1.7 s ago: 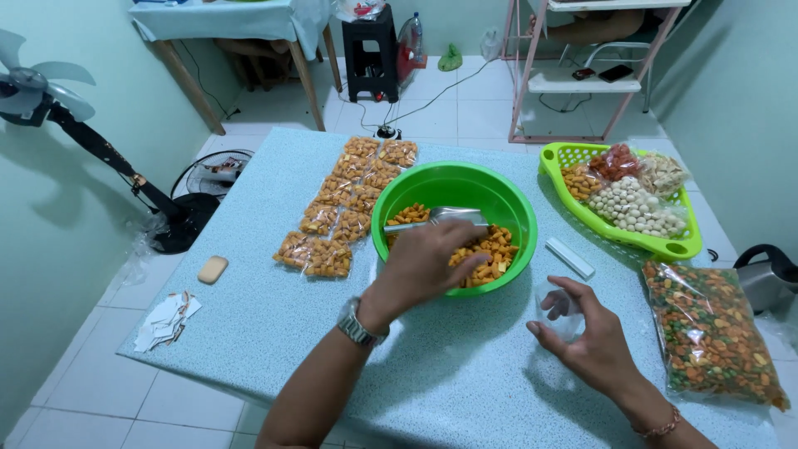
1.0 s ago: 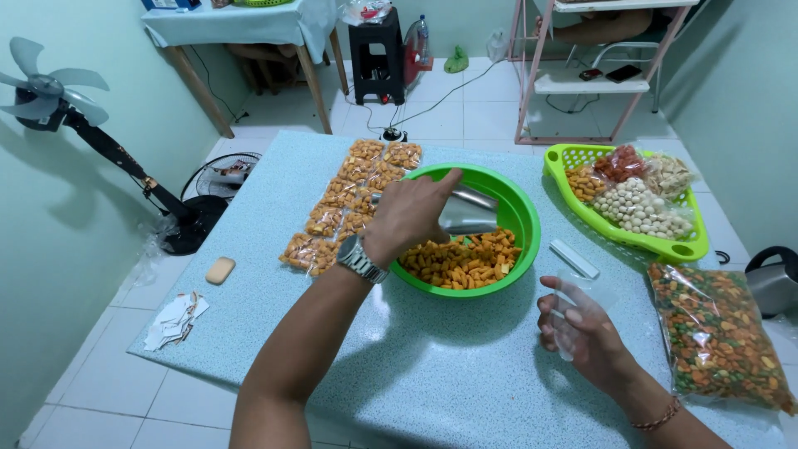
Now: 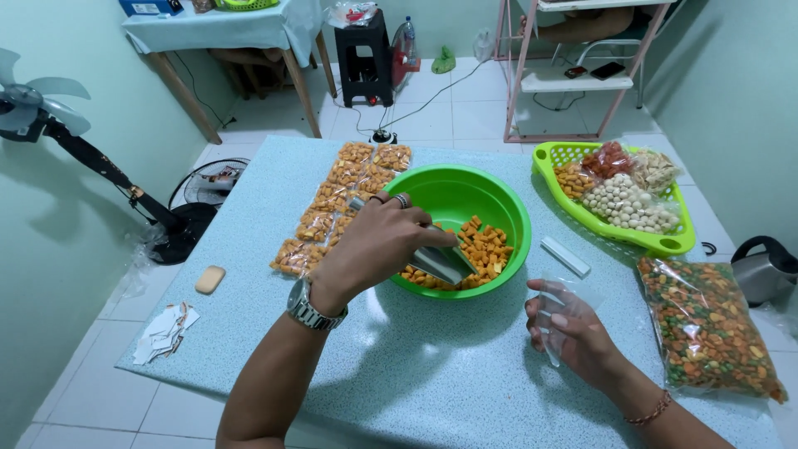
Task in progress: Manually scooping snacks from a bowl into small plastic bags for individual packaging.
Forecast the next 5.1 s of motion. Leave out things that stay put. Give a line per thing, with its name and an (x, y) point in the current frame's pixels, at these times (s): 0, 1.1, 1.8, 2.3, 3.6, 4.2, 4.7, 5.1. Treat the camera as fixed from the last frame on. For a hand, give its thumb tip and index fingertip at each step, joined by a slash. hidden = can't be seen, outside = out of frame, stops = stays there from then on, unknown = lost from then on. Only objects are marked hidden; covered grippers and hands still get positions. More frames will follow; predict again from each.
metal scoop: (434, 254) (445, 249) (425, 211) (413, 225) (448, 221) (452, 221) (449, 223) (422, 208)
small clear plastic bag: (559, 319) (557, 323) (554, 324) (552, 326) (561, 325) (556, 326) (557, 272) (519, 222)
left hand: (420, 237)/(456, 240) (459, 258)/(459, 251) (432, 213)/(434, 191) (398, 258)/(422, 200) (455, 252)/(446, 223) (462, 251)/(455, 225) (447, 245)/(440, 224) (416, 232)/(420, 189)
right hand: (552, 320)/(527, 287) (549, 324)/(525, 290) (546, 326)/(523, 292) (546, 327)/(520, 295) (552, 328)/(527, 273) (547, 324)/(529, 275) (534, 290)/(534, 251) (508, 256)/(504, 197)

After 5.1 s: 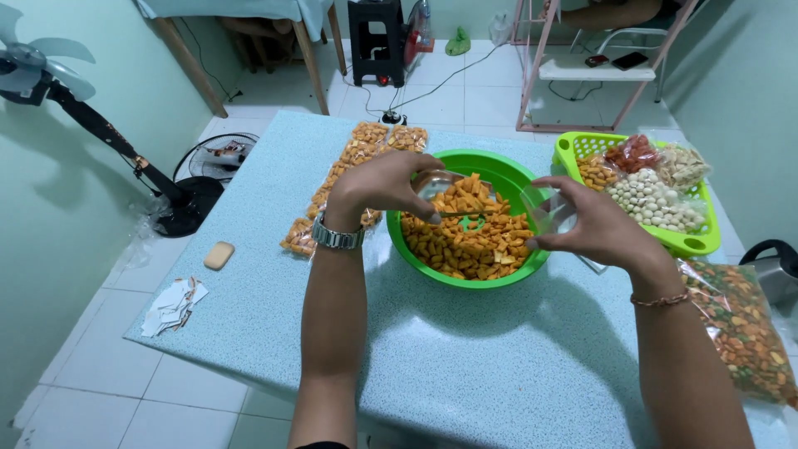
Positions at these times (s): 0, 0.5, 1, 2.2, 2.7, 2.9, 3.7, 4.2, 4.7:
metal scoop: (446, 195) (448, 184) (457, 202) (459, 205) (467, 212) (466, 210) (464, 192) stops
small clear plastic bag: (546, 215) (519, 216) (517, 224) (513, 229) (519, 236) (516, 236) (511, 239) stops
left hand: (438, 219)/(444, 175) (429, 214)/(441, 155) (436, 237)/(459, 176) (436, 233)/(459, 181) (447, 237)/(466, 192) (445, 237)/(466, 192) (436, 223)/(470, 159) stops
right hand: (532, 250)/(530, 188) (503, 231)/(512, 186) (498, 239)/(501, 198) (506, 246)/(497, 191) (513, 258)/(505, 186) (510, 258)/(502, 186) (507, 241)/(498, 174) stops

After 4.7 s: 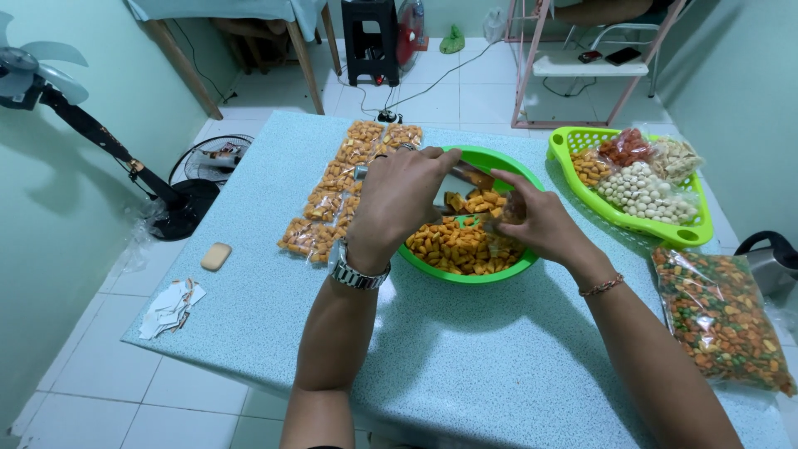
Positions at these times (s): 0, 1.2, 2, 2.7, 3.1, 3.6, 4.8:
metal scoop: (458, 188) (458, 190) (461, 189) (469, 179) (480, 175) (490, 170) (489, 165)
left hand: (429, 218)/(459, 155) (430, 221)/(462, 156) (431, 221)/(465, 153) (429, 209)/(469, 150) (434, 193)/(485, 146) (448, 174)/(504, 146) (444, 182)/(494, 141)
right hand: (504, 232)/(493, 173) (502, 230)/(493, 173) (497, 230)/(491, 173) (496, 228)/(501, 170) (497, 226)/(503, 165) (500, 220)/(511, 158) (498, 219)/(516, 155)

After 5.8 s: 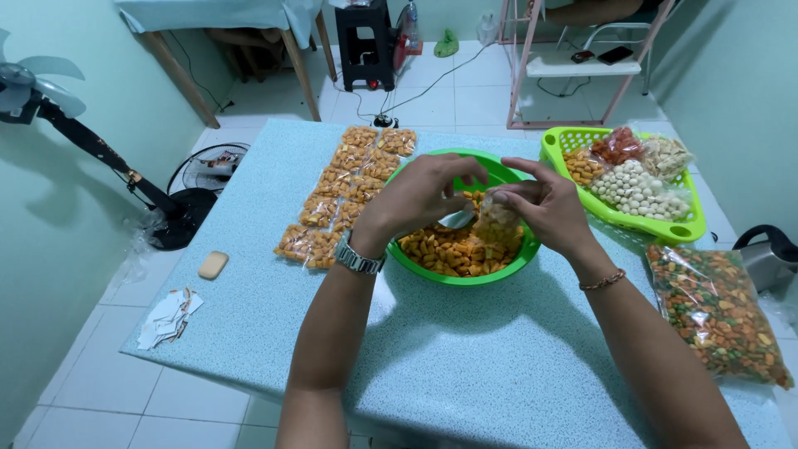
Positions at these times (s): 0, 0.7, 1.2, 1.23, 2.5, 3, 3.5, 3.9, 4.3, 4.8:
small clear plastic bag: (497, 218) (481, 211) (483, 211) (483, 211) (507, 217) (486, 216) (489, 208) (501, 200) (509, 208) (490, 207)
left hand: (466, 202)/(488, 178) (478, 199)/(491, 193) (474, 197)/(480, 192) (472, 196)/(478, 190) (497, 226)/(511, 185) (485, 208)/(496, 174) (488, 179)/(485, 149) (503, 192)/(488, 156) (492, 217)/(497, 209) (496, 183)/(499, 186)
right hand: (497, 199)/(503, 159) (509, 216)/(499, 185) (513, 198)/(502, 185) (514, 198)/(503, 185) (516, 190)/(524, 167) (516, 197)/(520, 173) (491, 210)/(487, 195) (510, 185)/(505, 173) (518, 180)/(516, 155) (524, 176)/(523, 163)

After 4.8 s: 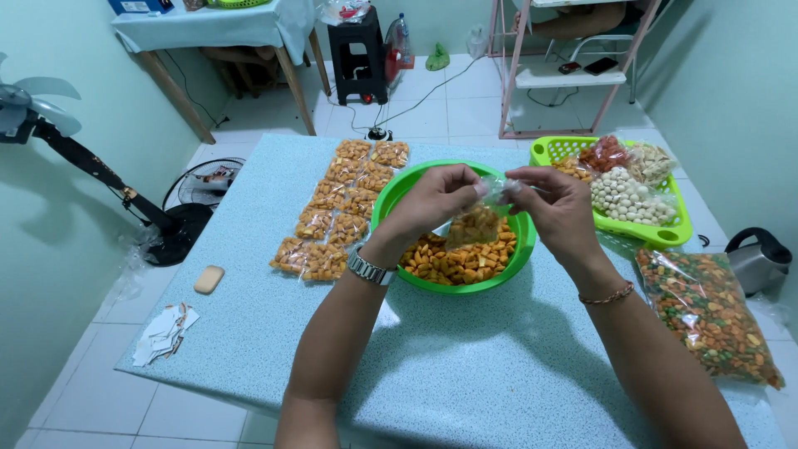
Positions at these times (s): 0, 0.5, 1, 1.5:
left hand: (481, 193)/(484, 196) (489, 176)/(492, 177) (494, 177)/(500, 166) (449, 147)/(447, 144)
right hand: (509, 186)/(508, 173) (521, 181)/(510, 172) (487, 219)/(495, 160) (480, 211)/(486, 212)

